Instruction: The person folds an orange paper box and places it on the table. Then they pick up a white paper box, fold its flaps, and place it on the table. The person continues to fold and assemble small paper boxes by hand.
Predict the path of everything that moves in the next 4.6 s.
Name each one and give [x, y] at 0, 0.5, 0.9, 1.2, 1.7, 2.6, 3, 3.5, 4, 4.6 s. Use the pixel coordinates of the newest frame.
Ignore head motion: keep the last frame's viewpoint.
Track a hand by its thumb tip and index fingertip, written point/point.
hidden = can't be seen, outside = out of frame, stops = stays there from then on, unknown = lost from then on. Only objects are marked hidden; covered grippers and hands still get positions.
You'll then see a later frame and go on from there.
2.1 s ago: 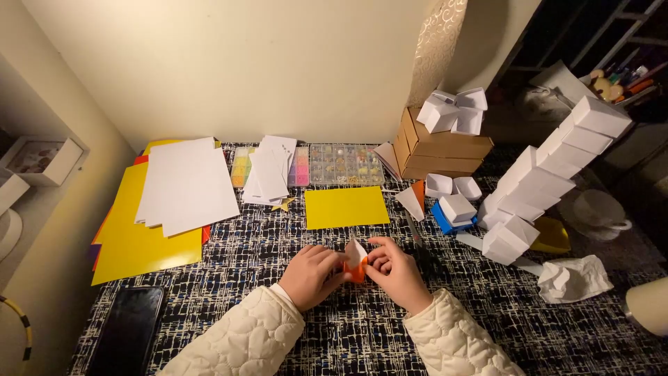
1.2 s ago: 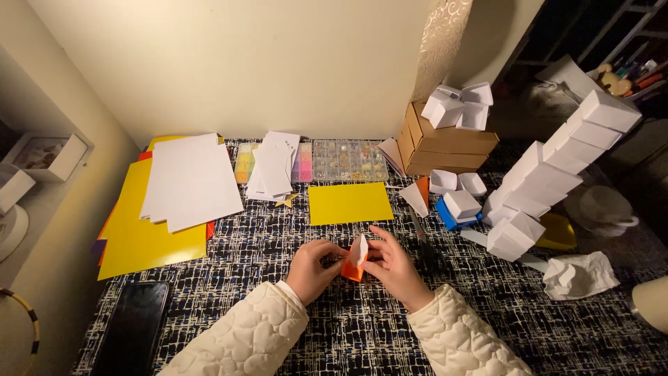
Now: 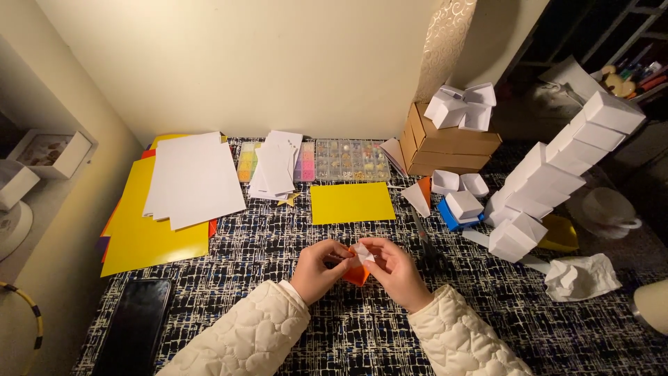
left hand: [352, 259]/[351, 255] [347, 253]/[346, 247] [348, 255]/[346, 249] [349, 256]/[347, 253] [352, 260]/[349, 256] [355, 267]/[356, 261] [355, 264]/[353, 263] [362, 263]/[360, 258] [356, 265]/[357, 261] [360, 270]/[357, 261]
right hand: [363, 266]/[360, 241] [366, 258]/[369, 247] [364, 259]/[364, 252] [364, 262]/[362, 260] [362, 263]/[360, 259] [359, 268]/[359, 247] [360, 266]/[360, 253] [358, 266]/[357, 254] [358, 266]/[358, 251] [360, 265]/[364, 251]

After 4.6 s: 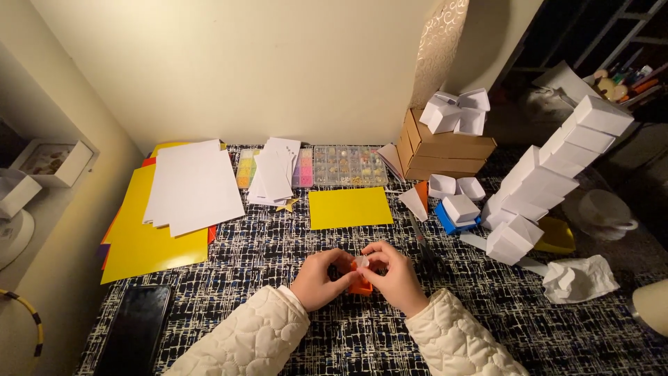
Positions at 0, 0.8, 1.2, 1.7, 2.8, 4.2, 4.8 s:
right hand: [358, 269]/[362, 256] [356, 271]/[360, 257] [358, 272]/[360, 259] [357, 270]/[359, 265] [360, 271]/[360, 250] [364, 272]/[363, 269] [364, 274]/[360, 276]

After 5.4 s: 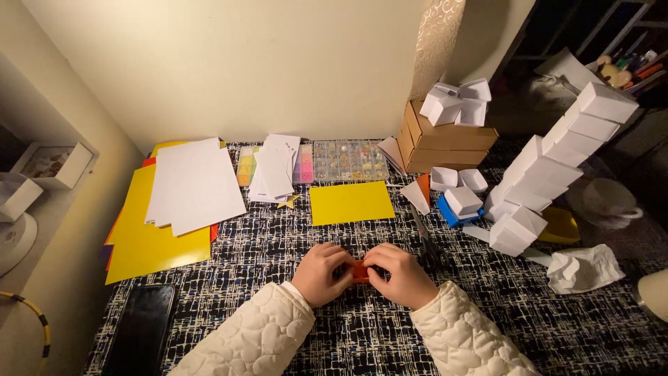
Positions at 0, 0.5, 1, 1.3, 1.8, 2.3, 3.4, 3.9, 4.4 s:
left hand: [356, 273]/[356, 268] [356, 280]/[358, 255] [357, 276]/[351, 270] [358, 270]/[352, 269] [358, 271]/[357, 270] [358, 271]/[354, 269] [357, 271]/[349, 269] [360, 277]/[353, 270] [359, 278]/[359, 246]

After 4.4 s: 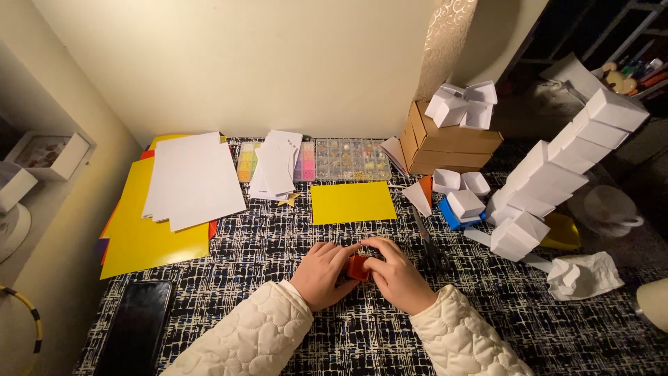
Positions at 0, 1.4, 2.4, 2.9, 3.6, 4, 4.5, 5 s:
left hand: [360, 279]/[361, 247] [357, 267]/[352, 261] [351, 266]/[363, 249] [360, 274]/[364, 259] [357, 274]/[355, 270] [358, 277]/[353, 274] [351, 272]/[350, 270] [360, 279]/[357, 261]
right hand: [372, 267]/[367, 271] [365, 276]/[356, 247] [364, 269]/[368, 257] [363, 268]/[367, 267] [362, 273]/[360, 270] [363, 271]/[365, 274] stops

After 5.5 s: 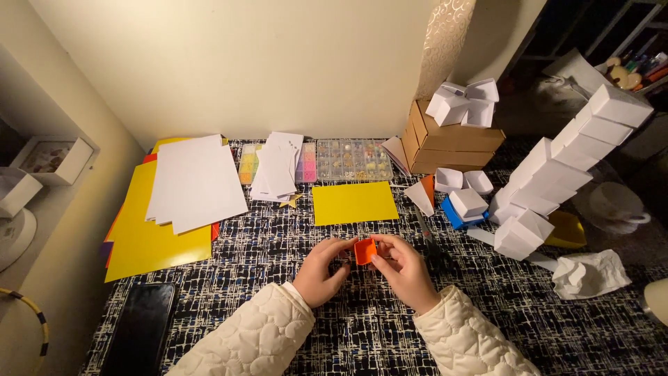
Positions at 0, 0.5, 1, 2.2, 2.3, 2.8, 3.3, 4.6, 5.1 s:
right hand: [373, 259]/[370, 237] [370, 268]/[368, 241] [370, 269]/[368, 243] [370, 260]/[372, 256] [371, 259]/[373, 258] [375, 258]/[373, 259] [373, 258]/[373, 260] [373, 268]/[368, 262] [376, 266]/[368, 257]

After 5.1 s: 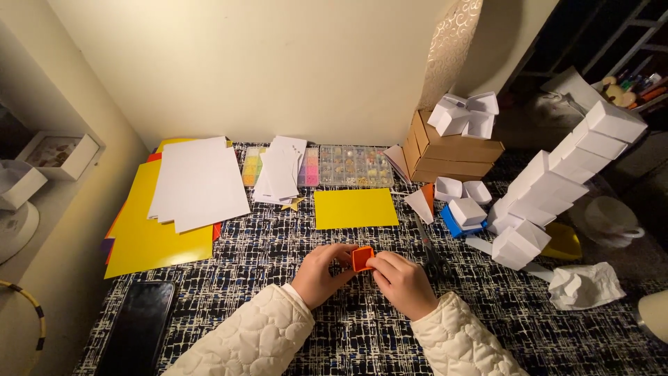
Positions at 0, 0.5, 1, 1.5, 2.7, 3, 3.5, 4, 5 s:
orange paper box: [363, 259] [363, 259] [363, 260] [366, 256] [365, 260] [358, 253] [358, 260] [360, 257] [431, 215]
left hand: [355, 273]/[357, 249] [356, 274]/[357, 249] [360, 279]/[359, 243] [364, 279]/[351, 230] [359, 274]/[354, 243] [349, 260]/[353, 240] [352, 271]/[354, 238] [354, 268]/[349, 245] [353, 270]/[352, 243]
right hand: [376, 270]/[368, 262] [374, 271]/[368, 265] [371, 273]/[368, 247] [374, 268]/[373, 244] [368, 271]/[369, 248] [365, 271]/[367, 249] [364, 272]/[364, 244] [369, 269]/[367, 243] [426, 230]/[447, 217]

